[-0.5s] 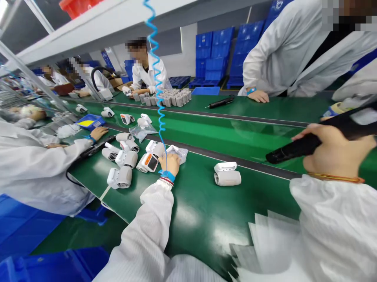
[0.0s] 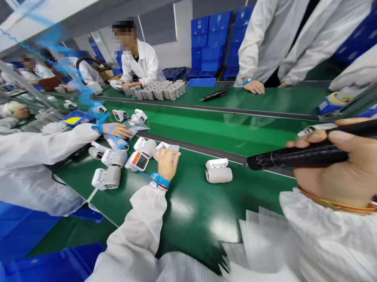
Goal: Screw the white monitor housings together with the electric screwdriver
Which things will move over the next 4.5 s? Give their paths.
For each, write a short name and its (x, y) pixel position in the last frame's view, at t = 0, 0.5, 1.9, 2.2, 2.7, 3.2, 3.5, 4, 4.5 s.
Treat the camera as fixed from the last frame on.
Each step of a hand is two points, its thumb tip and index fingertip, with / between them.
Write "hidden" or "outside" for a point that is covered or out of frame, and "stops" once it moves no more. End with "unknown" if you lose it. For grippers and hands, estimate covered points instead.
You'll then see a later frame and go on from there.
black electric screwdriver: (324, 149) (322, 148) (353, 150) (330, 148) (307, 144) (299, 145) (295, 145) (283, 139) (286, 138)
white wrist monitor with grey cuff: (219, 172) (219, 172) (230, 179) (231, 179) (232, 179) (232, 179) (233, 180) (234, 143) (274, 128)
white wrist monitor with grey cuff: (139, 118) (139, 118) (139, 118) (139, 118) (139, 118) (139, 118) (139, 118) (139, 118) (191, 126)
left hand: (180, 153)/(179, 156) (224, 182)/(219, 178) (228, 193)/(228, 167) (230, 194)/(228, 168) (230, 193)/(229, 169) (228, 194)/(228, 169) (227, 193)/(227, 168) (227, 142)/(220, 140) (190, 123)/(193, 115)
right hand: (329, 133)/(330, 133) (277, 148)/(284, 138) (289, 146)/(304, 135) (271, 147)/(282, 137) (265, 143)/(272, 139) (261, 142)/(269, 141) (261, 140)/(267, 137) (264, 136)/(276, 133) (267, 135)/(276, 132)

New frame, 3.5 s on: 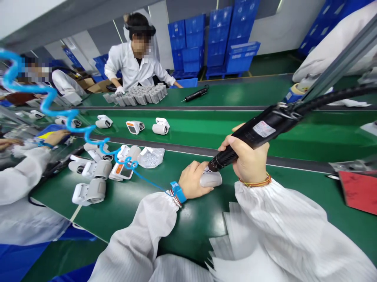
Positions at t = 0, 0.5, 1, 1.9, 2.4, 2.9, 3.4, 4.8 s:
black electric screwdriver: (253, 137) (251, 131) (253, 130) (254, 130) (256, 129) (254, 130) (278, 149) (297, 140)
white wrist monitor with grey cuff: (210, 176) (207, 141) (235, 123) stops
white wrist monitor with grey cuff: (161, 126) (161, 126) (178, 127) (201, 167) (201, 167) (201, 167) (201, 167) (212, 173)
left hand: (213, 189)/(210, 165) (207, 140)/(202, 139) (173, 125)/(176, 117) (154, 156)/(154, 156) (153, 158)/(151, 159) (150, 156)/(147, 160) (200, 179)/(193, 179) (211, 185)/(210, 161)
right hand: (226, 136)/(233, 132) (235, 131)/(245, 126) (238, 130)/(245, 126) (238, 131)/(245, 127) (236, 130)/(244, 126) (237, 130)/(246, 126) (250, 143)/(260, 134) (247, 140)/(256, 131)

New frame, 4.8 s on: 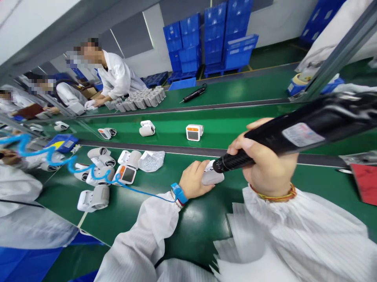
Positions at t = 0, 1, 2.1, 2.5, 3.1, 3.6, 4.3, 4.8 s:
black electric screwdriver: (292, 137) (262, 136) (326, 103) (347, 97) (368, 91) (369, 90) (371, 90) (348, 99)
white wrist monitor with grey cuff: (212, 174) (212, 175) (212, 144) (277, 116) stops
white and orange wrist monitor with grey cuff: (194, 132) (194, 132) (194, 132) (251, 132) (207, 133) (208, 129) (189, 135) (148, 182)
white wrist monitor with grey cuff: (147, 128) (147, 128) (147, 128) (147, 128) hidden hidden hidden (132, 207)
left hand: (213, 185)/(210, 162) (216, 187)/(212, 164) (208, 148)/(196, 134) (238, 136)/(238, 120) (201, 130)/(203, 128) (207, 127)/(204, 124) (190, 125)/(185, 126) (143, 186)/(140, 183)
right hand: (240, 140)/(250, 129) (230, 137)/(236, 132) (290, 102)/(308, 102) (305, 100)/(320, 96) (316, 90)/(336, 93) (316, 90)/(337, 94) (315, 94)/(337, 91) (312, 99)/(325, 96)

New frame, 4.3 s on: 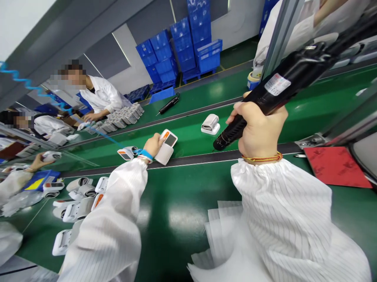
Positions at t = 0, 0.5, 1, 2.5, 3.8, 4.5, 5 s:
black electric screwdriver: (266, 96) (249, 107) (245, 109) (208, 141) (200, 158) (176, 175) (166, 187)
white and orange wrist monitor with grey cuff: (166, 146) (131, 204) (125, 210) stops
white wrist monitor with grey cuff: hidden (116, 236) (102, 228) stops
small clear bag of screws: (131, 182) (131, 182) (131, 182) (150, 185) (151, 188) stops
left hand: (164, 138)/(161, 140) (124, 211)/(123, 208) (132, 163)/(129, 154) (165, 181)/(166, 170) (171, 192)/(174, 193) (180, 197)/(180, 198) (181, 199)/(182, 194)
right hand: (234, 103)/(246, 99) (228, 110)/(236, 106) (224, 112)/(230, 109) (199, 134)/(203, 132) (185, 158)/(189, 143) (165, 175)/(169, 160) (157, 188)/(158, 171)

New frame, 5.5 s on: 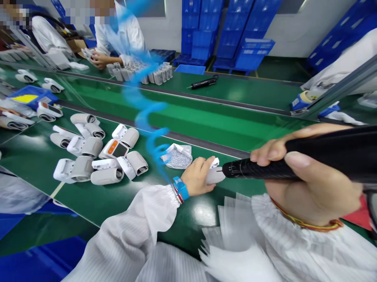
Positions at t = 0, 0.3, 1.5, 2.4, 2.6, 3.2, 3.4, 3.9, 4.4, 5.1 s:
black electric screwdriver: (309, 158) (306, 151) (287, 143) (329, 137) (276, 129) (270, 129) (265, 129) (265, 132) (285, 150) (268, 154)
white and orange wrist monitor with grey cuff: (214, 172) (216, 177) (216, 178) (218, 177) (232, 152) (227, 112) stops
left hand: (213, 184)/(215, 157) (216, 190)/(218, 163) (216, 190)/(218, 165) (212, 192)/(218, 162) (224, 163)/(214, 136) (182, 159)/(181, 159) (182, 160)/(179, 161) (184, 158)/(180, 159) (199, 172)/(195, 172) (205, 178)/(198, 175)
right hand: (282, 152)/(302, 135) (256, 149)/(269, 135) (237, 145)/(246, 138) (322, 123)/(330, 120) (257, 125)/(266, 123) (252, 125)/(261, 124) (248, 127)/(257, 126) (245, 128)/(254, 128) (254, 146)/(262, 136) (238, 152)/(245, 143)

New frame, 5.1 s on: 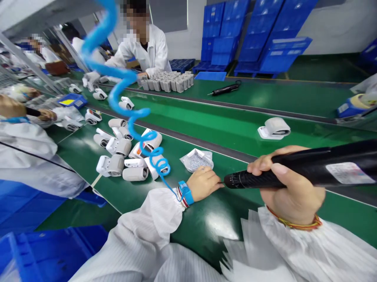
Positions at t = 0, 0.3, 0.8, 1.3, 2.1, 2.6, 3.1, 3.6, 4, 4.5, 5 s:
black electric screwdriver: (309, 168) (330, 174) outside outside (364, 162) (349, 157) (339, 155) outside (302, 144) (305, 144) (307, 142)
white and orange wrist monitor with grey cuff: (158, 166) (169, 177) (197, 205) (240, 181) (245, 188) (246, 189) (244, 189) (244, 187) (245, 181) (241, 129) (245, 117)
left hand: (227, 188)/(219, 183) (182, 163)/(170, 149) (205, 215)/(199, 194) (236, 196)/(241, 163) (242, 198)/(244, 171) (242, 199)/(245, 176) (241, 199)/(243, 175) (239, 201)/(241, 168) (239, 195)/(233, 161) (232, 134)/(214, 121) (201, 167)/(200, 168)
right hand: (271, 164)/(280, 155) (303, 166)/(313, 154) (349, 177)/(367, 162) outside (293, 155)/(309, 145) (286, 151)/(297, 146) (278, 149)/(286, 148) (322, 148)/(334, 141) (279, 138)/(291, 138) (285, 137)/(295, 137) (283, 138)/(293, 137)

